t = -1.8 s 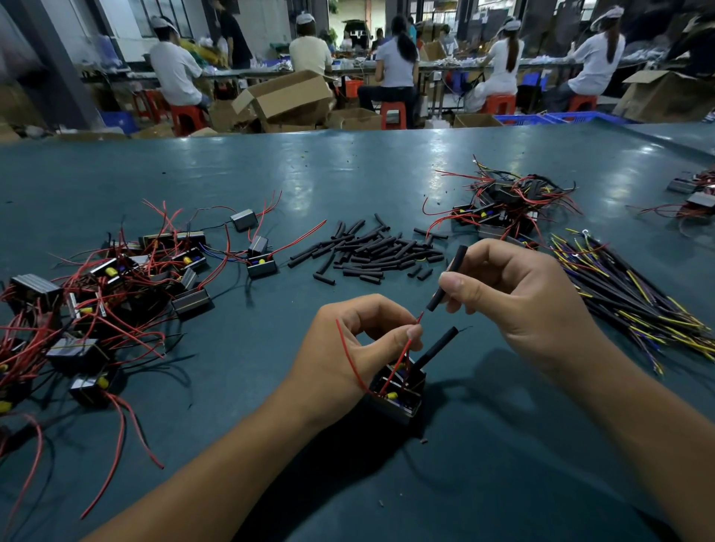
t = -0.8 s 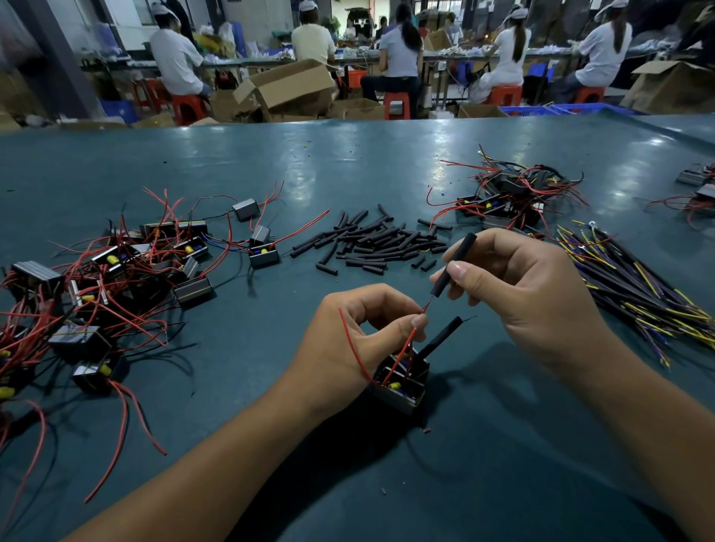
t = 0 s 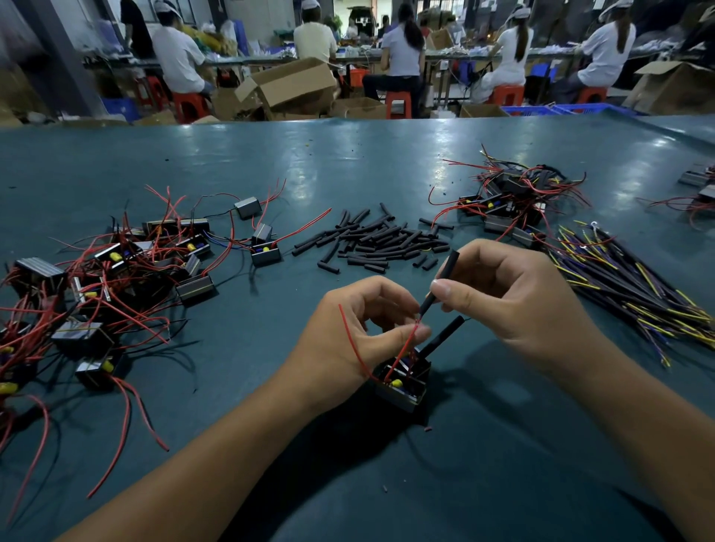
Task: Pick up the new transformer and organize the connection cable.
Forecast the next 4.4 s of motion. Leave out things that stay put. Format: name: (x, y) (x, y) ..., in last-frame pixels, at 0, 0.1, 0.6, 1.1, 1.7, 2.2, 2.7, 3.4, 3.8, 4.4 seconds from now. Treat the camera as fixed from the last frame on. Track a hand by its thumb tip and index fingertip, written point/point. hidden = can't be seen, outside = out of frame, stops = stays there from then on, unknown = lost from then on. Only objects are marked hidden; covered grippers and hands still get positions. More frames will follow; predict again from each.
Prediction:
black transformer with red wires: (402, 382) (404, 383) (404, 381) (401, 386) (402, 383) (407, 384) (404, 394) (395, 386) (374, 372) (351, 334)
black heat-shrink tube: (439, 283) (437, 287) (421, 322) hidden hidden (417, 323) (395, 331) (380, 324) (362, 310) (357, 292)
left hand: (428, 335)/(416, 318) (420, 346)/(416, 323) (392, 333)/(406, 313) (432, 325)/(420, 318) (441, 328)/(431, 324) (443, 333)/(428, 320) (441, 329)/(436, 327) (411, 318)/(403, 325) (387, 302)/(375, 313) (375, 248)/(372, 233)
right hand: (438, 290)/(441, 288) (435, 293)/(438, 290) (414, 329)/(419, 319) (413, 351)/(422, 340) (432, 301)/(437, 302) (455, 318)/(455, 316) (453, 317)/(461, 320) (431, 295)/(439, 298) (601, 281)/(611, 261) (541, 223)/(545, 220)

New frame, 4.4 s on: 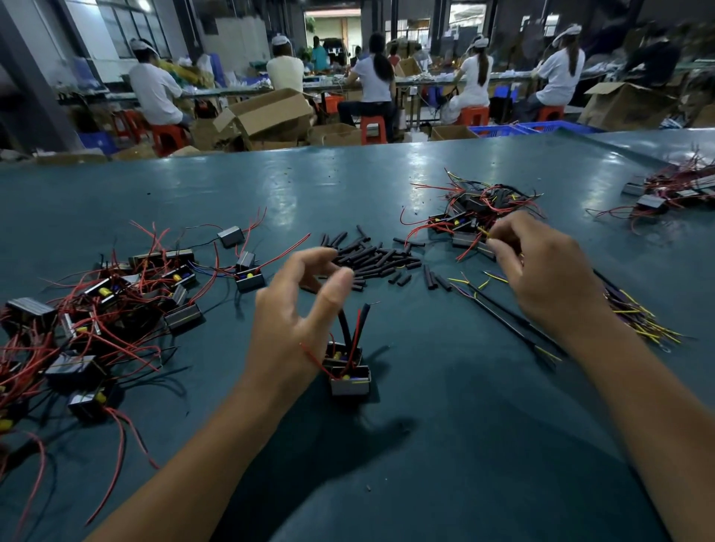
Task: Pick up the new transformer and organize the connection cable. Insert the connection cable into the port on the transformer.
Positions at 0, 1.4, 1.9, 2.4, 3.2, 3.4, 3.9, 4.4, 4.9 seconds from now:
black cable with yellow and blue wires: (531, 266) (456, 306) (478, 316) (477, 333) (467, 331) (465, 334) (477, 324) (464, 328) (461, 315)
left hand: (345, 273)/(344, 259) (452, 377)/(453, 387) (416, 338)/(415, 339) (410, 320)/(403, 330) (404, 338)/(411, 349) (403, 341)/(413, 354) (390, 327)/(398, 338) (400, 320)/(405, 327) (388, 318)/(392, 331)
right hand: (492, 241)/(496, 238) (448, 263)/(433, 255) (434, 302)/(431, 305) (435, 335)/(438, 330) (424, 328)/(426, 333) (424, 333)/(426, 337) (436, 300)/(435, 320) (419, 322)/(426, 330) (413, 321)/(418, 322)

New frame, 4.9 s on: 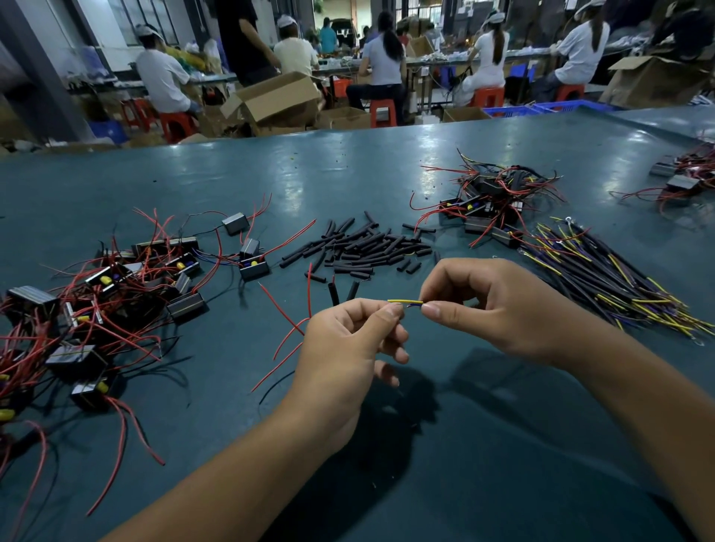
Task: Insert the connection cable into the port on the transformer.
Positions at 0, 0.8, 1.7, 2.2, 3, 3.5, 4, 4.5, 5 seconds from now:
black cable with yellow and blue wires: (475, 305) (468, 309) (464, 319) (463, 324) (465, 314) (469, 310) (468, 311) (475, 319) (477, 326)
left hand: (397, 308)/(400, 322) (398, 297)/(402, 306) (408, 303)/(400, 305) (391, 295)/(400, 302) (406, 307)/(414, 319) (423, 302)/(413, 297) (401, 303)/(413, 313) (410, 306)/(417, 317) (407, 301)/(407, 298)
right hand: (423, 311)/(428, 312) (412, 308)/(418, 310) (412, 307)/(412, 312) (411, 296)/(412, 303) (408, 300)/(421, 312) (412, 289)/(420, 302) (421, 291)/(420, 300) (414, 298)/(427, 310) (423, 293)/(425, 308)

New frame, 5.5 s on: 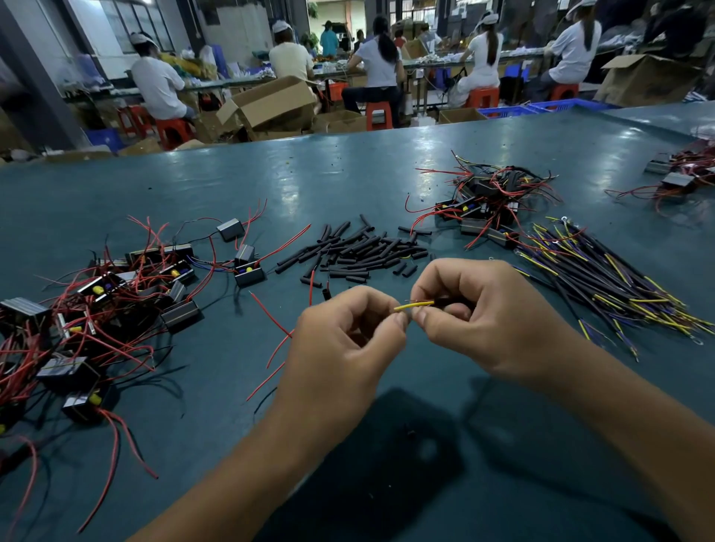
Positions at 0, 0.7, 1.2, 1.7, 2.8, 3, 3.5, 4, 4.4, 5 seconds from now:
black cable with yellow and blue wires: (464, 317) (471, 325) (461, 310) (460, 303) (461, 306) (459, 311) (464, 302) (466, 311) (463, 312) (476, 330)
left hand: (404, 316)/(400, 332) (401, 307)/(406, 290) (412, 329)/(410, 335) (401, 311)/(405, 315) (408, 313)/(401, 332) (411, 332)/(409, 333) (395, 309)/(401, 311) (400, 310)/(399, 319) (407, 329)/(396, 331) (400, 314)/(401, 313)
right hand: (409, 315)/(422, 322) (418, 295)/(423, 309) (412, 320)/(419, 321) (409, 305)/(422, 317) (416, 316)/(420, 318) (414, 321)/(419, 323) (419, 308)/(424, 315) (411, 307)/(421, 320) (416, 320)/(422, 323) (415, 305)/(423, 318)

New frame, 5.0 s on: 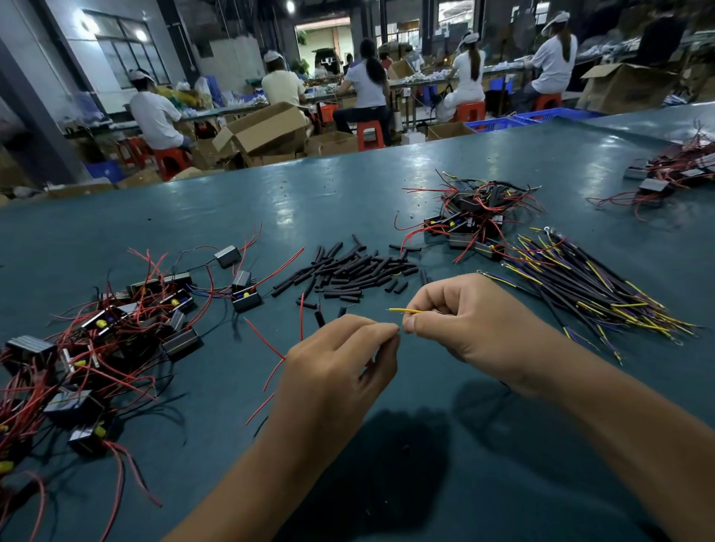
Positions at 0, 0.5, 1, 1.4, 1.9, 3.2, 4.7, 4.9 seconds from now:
black transformer with red wires: hidden hidden hidden hidden hidden (326, 377) (340, 390) (340, 390)
black cable with yellow and blue wires: (460, 343) (445, 323) (458, 337) (468, 362) (454, 347) (455, 349) (449, 358) (446, 363)
left hand: (387, 331)/(389, 330) (388, 340)/(389, 354) (387, 335)/(391, 331) (391, 330)/(384, 338) (380, 342)/(379, 351) (285, 307)/(293, 296) (359, 338)/(353, 338) (359, 337)/(356, 336)
right hand: (402, 322)/(410, 333) (398, 329)/(405, 335) (401, 323)/(411, 336) (402, 338)/(418, 338) (397, 320)/(401, 331) (409, 298)/(409, 284) (394, 327)/(390, 322) (384, 335)/(386, 329)

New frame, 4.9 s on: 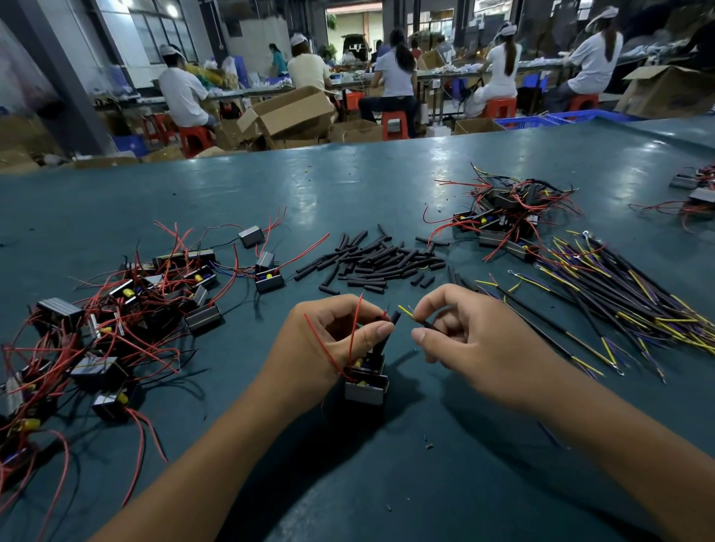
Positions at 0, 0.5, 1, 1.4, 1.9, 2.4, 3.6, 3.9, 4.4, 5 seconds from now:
black cable with yellow and blue wires: (478, 363) (463, 367) (460, 363) (461, 363) (459, 361) (456, 363) (437, 342) (428, 344) stops
left hand: (390, 328)/(385, 327) (403, 334)/(400, 335) (406, 332)/(400, 336) (405, 332)/(400, 336) (402, 324)/(403, 321) (400, 325)/(399, 320) (393, 310)/(387, 328) (382, 318)/(383, 340) (387, 327)/(388, 312) (389, 321)/(383, 337)
right hand: (414, 329)/(417, 323) (409, 321)/(409, 319) (407, 316)/(410, 312) (408, 310)/(411, 315) (407, 318)/(408, 318) (405, 322)/(406, 321) (395, 326)/(402, 328) stops

